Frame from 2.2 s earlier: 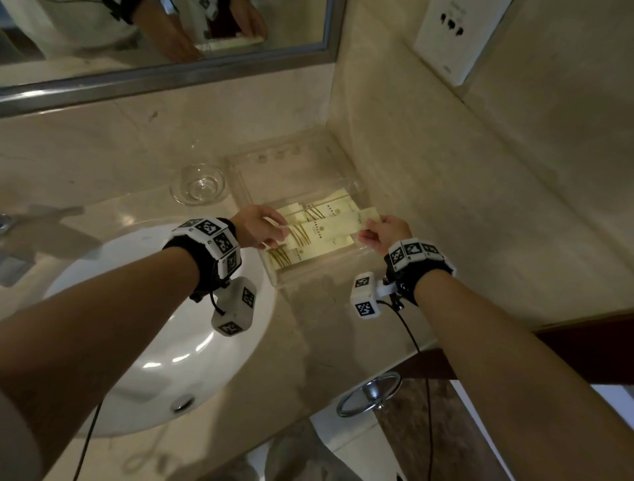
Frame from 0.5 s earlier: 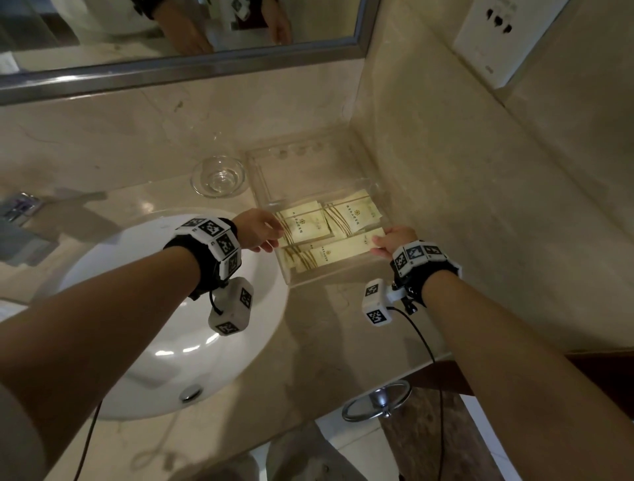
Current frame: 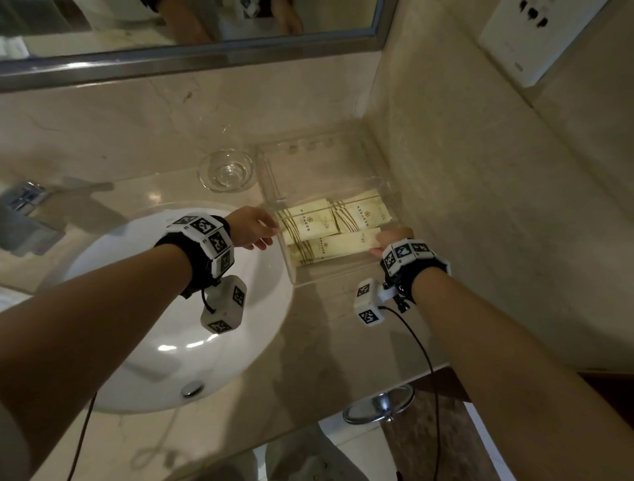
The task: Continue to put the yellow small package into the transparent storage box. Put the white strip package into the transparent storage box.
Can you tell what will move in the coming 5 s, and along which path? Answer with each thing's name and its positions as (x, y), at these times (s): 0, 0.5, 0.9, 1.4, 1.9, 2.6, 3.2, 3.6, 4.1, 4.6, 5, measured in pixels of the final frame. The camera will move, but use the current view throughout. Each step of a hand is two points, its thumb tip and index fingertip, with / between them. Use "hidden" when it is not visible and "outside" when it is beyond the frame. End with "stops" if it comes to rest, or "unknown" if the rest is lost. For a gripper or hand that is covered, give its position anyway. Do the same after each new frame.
white strip package: hidden hidden outside outside outside outside outside outside outside (226, 183) (303, 195)
white strip package: hidden outside outside outside outside outside outside outside (27, 136) (259, 198) (357, 246)
left hand: (277, 229)/(278, 230) (206, 201)/(204, 206) outside outside outside outside outside outside (19, 203)/(24, 200) (222, 221)/(226, 214) (288, 223)/(292, 219)

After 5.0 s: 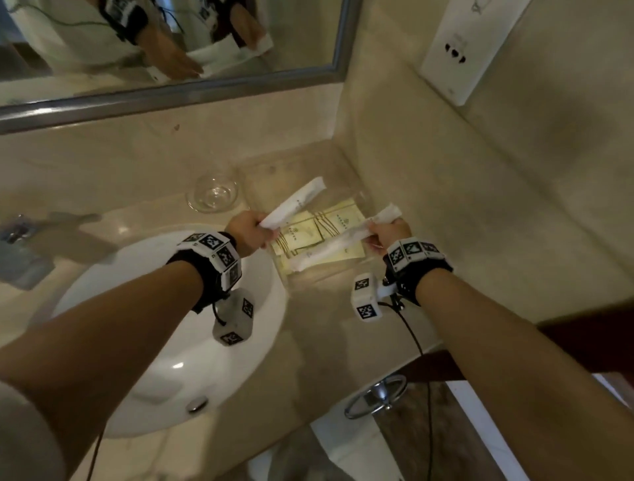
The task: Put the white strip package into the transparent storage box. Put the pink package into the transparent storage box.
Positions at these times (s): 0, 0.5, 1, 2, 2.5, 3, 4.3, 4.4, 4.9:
white strip package: (291, 204) (293, 208) (300, 209) (349, 248) (345, 233) (335, 254) hidden hidden hidden
white strip package: (344, 240) (338, 259) (356, 252) stops
left hand: (277, 232)/(280, 229) (276, 235)/(279, 232) (278, 211)/(284, 224) (315, 239)/(318, 246) (319, 241)/(310, 259) (301, 254)/(309, 255) (73, 257)/(82, 264) (6, 281)/(18, 286) outside
right hand: (366, 225)/(369, 225) (356, 249)/(360, 250) (361, 244)/(385, 233) (377, 225)/(374, 216) (386, 210)/(378, 212) (366, 239)/(369, 229) (121, 217)/(133, 224) (58, 242)/(71, 249) outside

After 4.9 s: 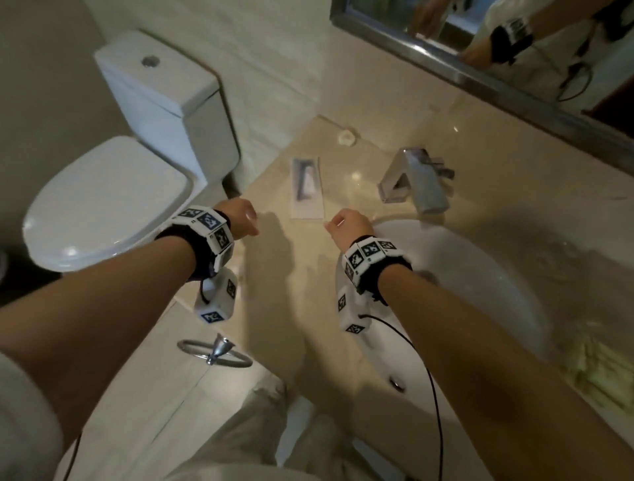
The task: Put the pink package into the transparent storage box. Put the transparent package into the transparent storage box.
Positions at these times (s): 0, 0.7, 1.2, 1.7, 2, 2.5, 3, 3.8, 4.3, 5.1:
pink and white package: hidden (228, 288) (271, 247) (444, 230) (560, 286) outside (599, 398) stops
transparent razor package: (306, 186) (306, 186) (306, 186) (306, 186) (306, 186) (306, 186) (306, 186) (306, 186) (306, 186) (332, 188)
left hand: (259, 231)/(254, 221) (240, 269)/(236, 260) (269, 223)/(267, 219) (433, 202)/(432, 196) (539, 256)/(552, 246) (601, 337)/(615, 337) (577, 332)/(585, 334) (387, 217)/(396, 222) (272, 211)/(280, 215) (299, 205)/(298, 194)
right hand: (327, 220)/(332, 227) (293, 223)/(300, 230) (309, 212)/(311, 232) (467, 216)/(450, 242) (559, 297)/(566, 288) outside (606, 397)/(617, 404) (425, 236)/(428, 252) (331, 207)/(344, 207) (348, 197)/(350, 193)

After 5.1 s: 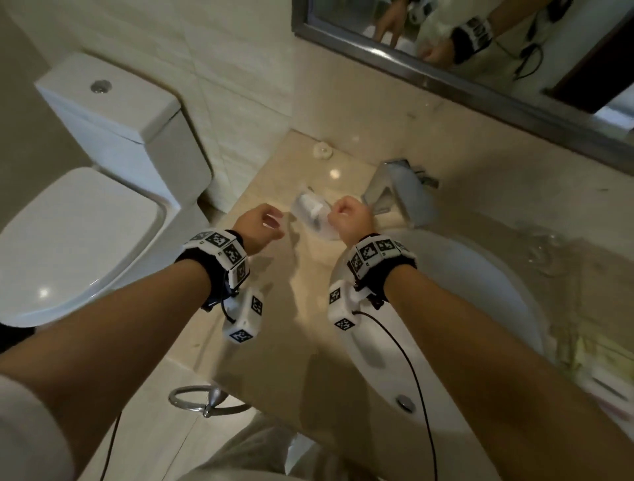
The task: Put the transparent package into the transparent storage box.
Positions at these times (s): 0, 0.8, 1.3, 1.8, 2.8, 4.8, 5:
transparent razor package: (315, 213) (550, 323) outside outside outside hidden hidden
left hand: (282, 234)/(280, 221) (497, 320)/(501, 287) (618, 381)/(619, 361) outside outside (599, 357)/(584, 343) (599, 357)/(584, 344)
right hand: (332, 219)/(334, 217) (587, 328)/(611, 326) outside outside outside (632, 361)/(620, 391) outside

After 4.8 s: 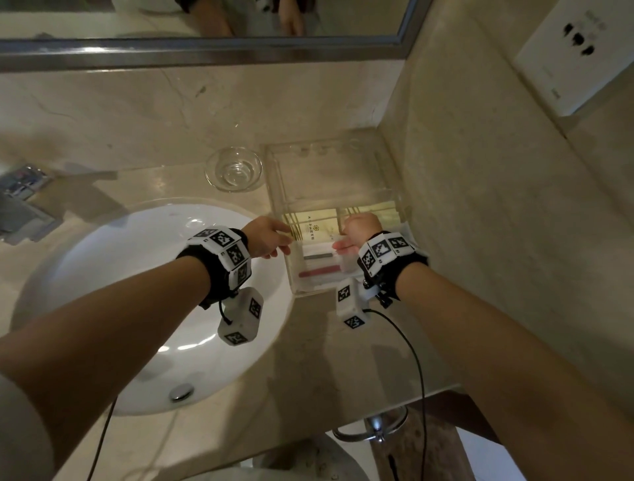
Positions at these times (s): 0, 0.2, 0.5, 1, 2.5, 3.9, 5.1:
left hand: (290, 237)/(290, 229) (290, 237)/(291, 230) (294, 232)/(298, 230) (353, 238)/(361, 230) (353, 235)/(353, 229) (358, 239)/(368, 232) (352, 241)/(363, 231)
right hand: (322, 221)/(334, 247) (339, 224)/(336, 224) (345, 225)/(338, 224) (386, 229)/(376, 228) (375, 236)/(366, 217) (378, 235)/(371, 228) (389, 234)/(383, 221)

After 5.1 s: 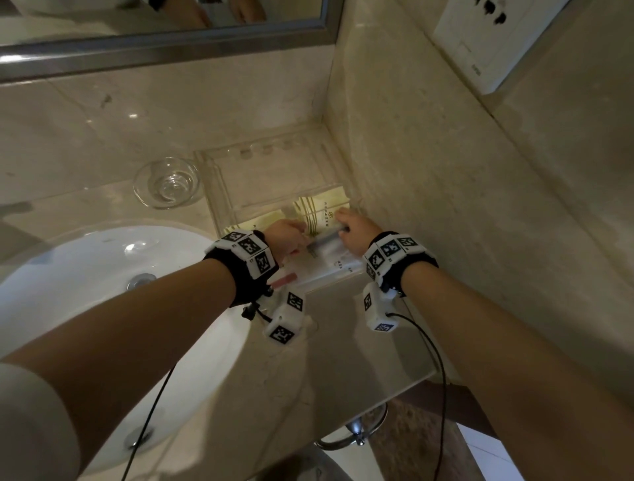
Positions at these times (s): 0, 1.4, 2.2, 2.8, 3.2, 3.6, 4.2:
left hand: (306, 244)/(315, 233) (248, 248)/(256, 237) (240, 261)/(245, 274) (244, 259)/(247, 275) (246, 255)/(251, 250) (263, 241)/(265, 235) (311, 246)/(305, 220)
right hand: (345, 231)/(338, 217) (293, 238)/(281, 239) (285, 241)/(284, 237) (286, 234)/(287, 233) (294, 235)/(293, 234) (316, 228)/(303, 228) (332, 232)/(319, 212)

